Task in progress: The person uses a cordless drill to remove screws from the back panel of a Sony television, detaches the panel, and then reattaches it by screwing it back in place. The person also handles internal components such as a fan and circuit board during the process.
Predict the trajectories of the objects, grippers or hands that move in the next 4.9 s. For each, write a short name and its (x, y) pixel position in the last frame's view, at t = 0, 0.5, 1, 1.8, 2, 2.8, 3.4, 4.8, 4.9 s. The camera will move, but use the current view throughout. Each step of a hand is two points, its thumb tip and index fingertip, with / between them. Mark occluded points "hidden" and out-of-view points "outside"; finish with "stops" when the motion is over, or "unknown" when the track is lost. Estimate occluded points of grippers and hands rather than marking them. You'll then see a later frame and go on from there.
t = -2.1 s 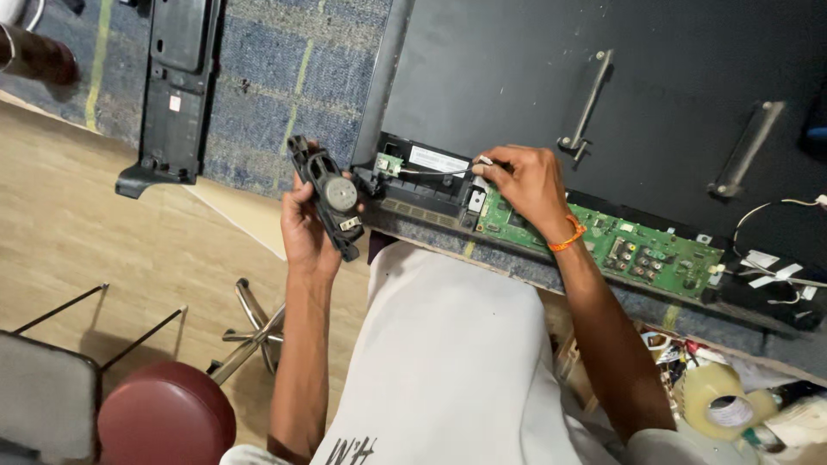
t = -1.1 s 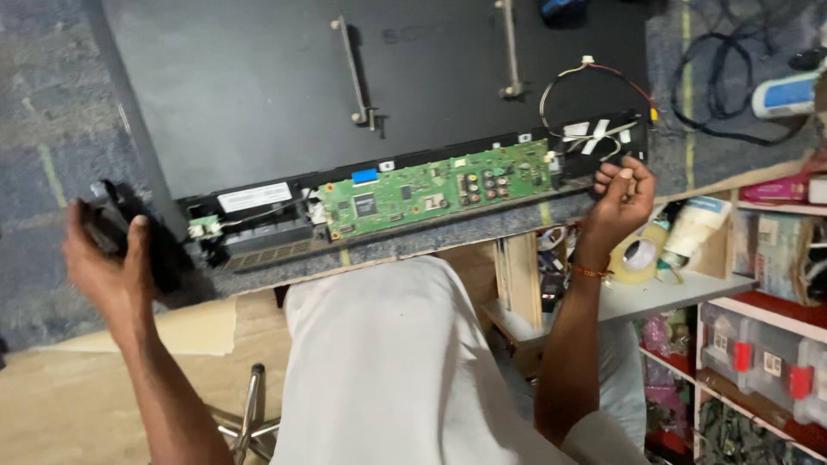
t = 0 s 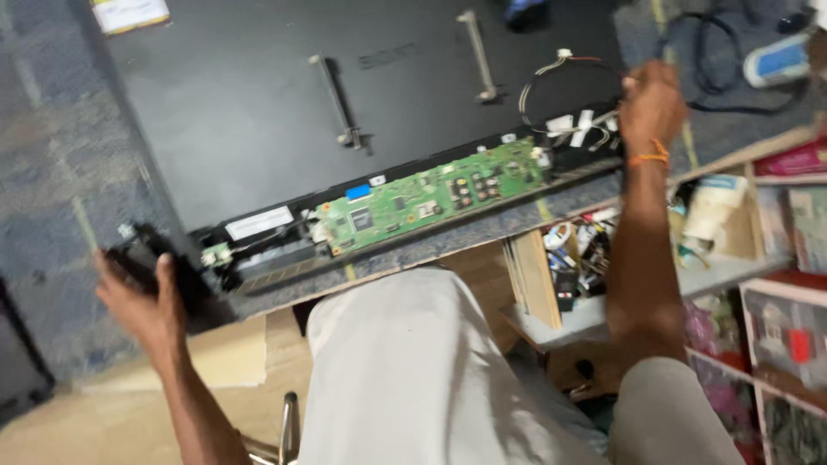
black oblong TV speaker: (140, 262) (148, 279) (148, 279) (148, 279) (148, 279) (148, 279) (138, 278) (139, 355) (143, 366)
red and black speaker wire: (569, 58) (481, 137) (303, 201) (333, 162) (341, 159) (341, 168) (302, 185) (268, 229) (268, 229)
left hand: (165, 260)/(95, 254) (283, 220)/(266, 198) (274, 208)/(276, 209) (400, 192)/(400, 173) (425, 176)/(439, 155) (437, 174)/(440, 164) (179, 265)/(152, 265) (94, 368)/(128, 326) (97, 377)/(130, 339)
right hand: (631, 83)/(638, 77) (475, 113)/(477, 102) (420, 180)/(409, 173) (456, 163)/(450, 159) (458, 161)/(452, 157) (471, 163)/(456, 160) (336, 185)/(320, 173) (310, 190)/(284, 166) (307, 192)/(283, 170)

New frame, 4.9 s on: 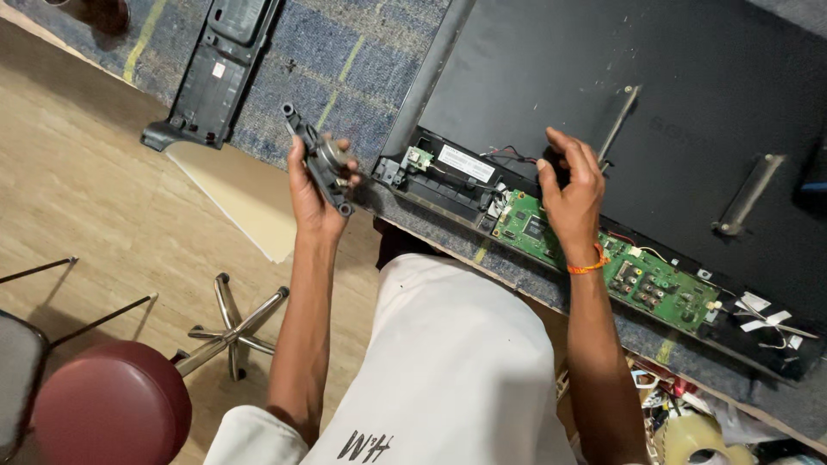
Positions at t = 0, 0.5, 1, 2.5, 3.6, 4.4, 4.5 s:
black oblong TV speaker: (322, 161) (321, 148) (391, 184) (463, 171) (466, 172) (495, 160) (496, 160)
red and black speaker wire: (517, 156) (517, 156) (502, 163) (513, 212) (508, 214) (514, 210) (516, 209)
left hand: (293, 139)/(327, 136) (329, 131)/(326, 138) (383, 159)/(405, 167) (447, 140)/(474, 162) (456, 143)/(477, 157) (498, 132)/(503, 152) (498, 133)/(503, 151)
right hand: (543, 160)/(550, 130) (493, 209)/(498, 190) (503, 178)/(504, 169) (497, 206)/(499, 198) (496, 211)/(496, 205) (503, 205)/(506, 202) (506, 205)/(507, 202)

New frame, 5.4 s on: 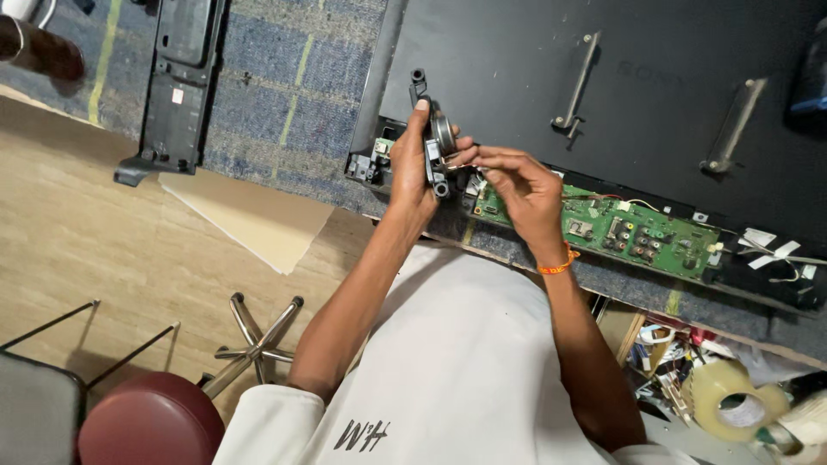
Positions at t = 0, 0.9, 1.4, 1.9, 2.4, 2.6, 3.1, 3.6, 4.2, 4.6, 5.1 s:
black oblong TV speaker: (433, 134) (445, 143) (452, 147) (434, 165) (396, 194) (393, 194) (402, 198) (424, 196) (422, 197) (425, 200) (428, 191)
red and black speaker wire: (476, 169) (482, 177) (478, 184) (580, 212) (580, 212) (580, 212) (580, 212) (483, 186) (572, 216) stops
left hand: (422, 105)/(442, 123) (434, 114)/(450, 133) (445, 121)/(457, 139) (412, 157)/(415, 146) (335, 193)/(340, 190) (350, 187)/(354, 183) (363, 183)/(365, 181) (374, 188)/(370, 181) (374, 187)/(371, 179) (376, 188)/(370, 178) (424, 223)/(422, 198)
right hand: (487, 173)/(484, 163) (472, 174)/(468, 166) (470, 182)/(468, 174) (443, 184)/(441, 138) (411, 215)/(395, 186) (406, 221)/(395, 188) (410, 227)/(405, 193) (495, 191)/(491, 180) (478, 225)/(476, 208) (475, 224)/(474, 209) (464, 225)/(451, 214)

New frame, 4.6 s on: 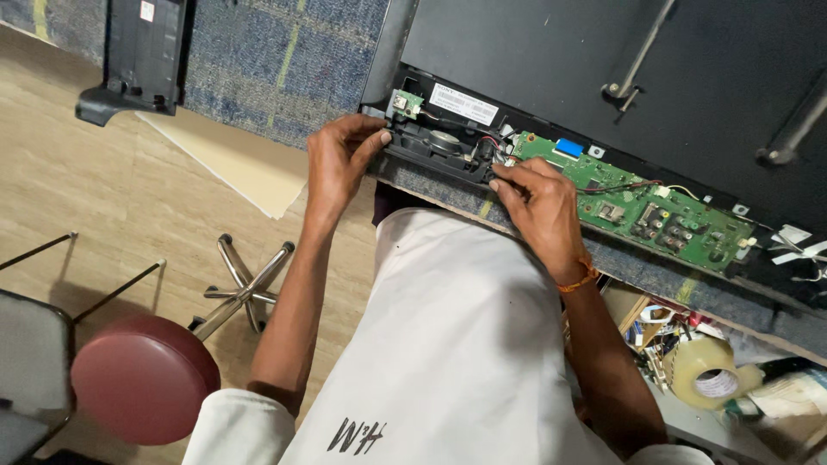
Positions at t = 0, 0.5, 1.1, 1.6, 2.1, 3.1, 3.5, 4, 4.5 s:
black oblong TV speaker: (441, 150) (447, 139) (423, 150) stops
black oblong TV speaker: hidden hidden outside outside outside outside outside (581, 106) (572, 116)
red and black speaker wire: (610, 190) (610, 190) (610, 190) (610, 190) (610, 190) (610, 190) (610, 190) (610, 190) (670, 215)
left hand: (387, 131)/(380, 119) (440, 177)/(441, 148) (325, 69)/(314, 57) outside outside outside outside (577, 97)/(598, 81) (543, 96)/(562, 97)
right hand: (495, 182)/(496, 165) (485, 183)/(471, 169) (459, 193)/(460, 168) (448, 164)/(450, 144) (411, 148)/(415, 129) (244, 128)/(228, 93) (383, 127)/(354, 98) (669, 237)/(660, 223) (678, 235)/(694, 217)

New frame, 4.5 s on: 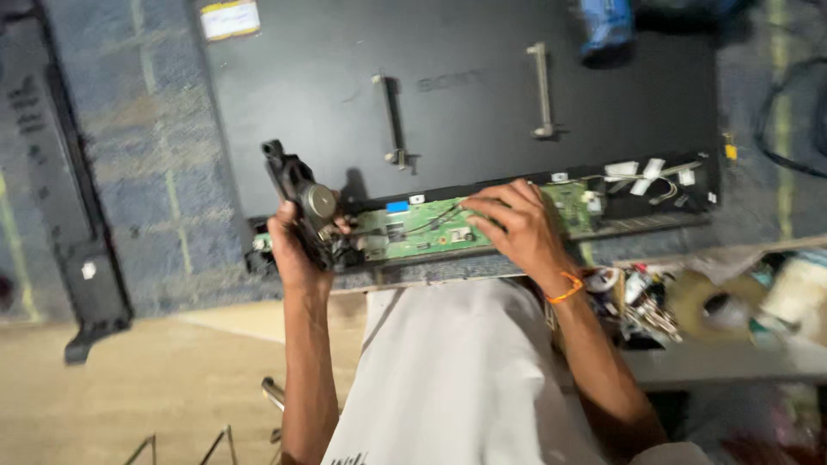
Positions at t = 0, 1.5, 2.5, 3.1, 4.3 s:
black oblong TV speaker: (305, 207) (306, 249) (306, 255) (304, 255) (430, 111)
red and black speaker wire: (446, 214) (485, 182) (461, 176) (477, 173) (374, 188)
left hand: (288, 203)/(315, 189) (285, 235)/(321, 228) (292, 244)/(316, 237) (294, 240)/(314, 231) (314, 236)/(310, 229)
right hand: (473, 220)/(470, 202) (364, 226)/(349, 220) (330, 227)/(326, 221) (345, 227)/(326, 223) (418, 142)/(437, 86)

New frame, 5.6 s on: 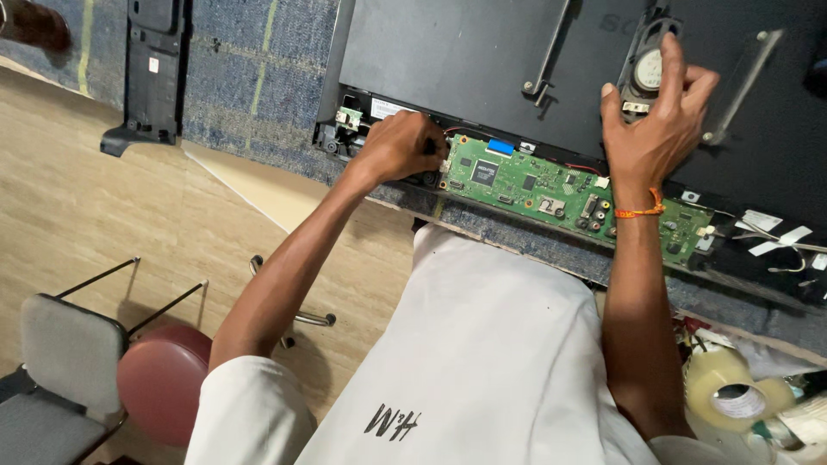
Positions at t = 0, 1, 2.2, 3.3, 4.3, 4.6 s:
black oblong TV speaker: (646, 71) (646, 70) (632, 85) (686, 81) (671, 240) (792, 255)
red and black speaker wire: (463, 130) (465, 129) (437, 146) (454, 136) stops
white speaker wire: (793, 265) (793, 265) (793, 265) (793, 265) outside (813, 307)
left hand: (434, 165)/(440, 154) (437, 160)/(436, 155) (447, 187)/(433, 179) (471, 187)/(469, 181) (713, 207)/(694, 233) outside
right hand: (616, 107)/(667, 48) (619, 106)/(667, 53) (453, 174)/(444, 164) (611, 110)/(654, 71) outside (822, 318)/outside

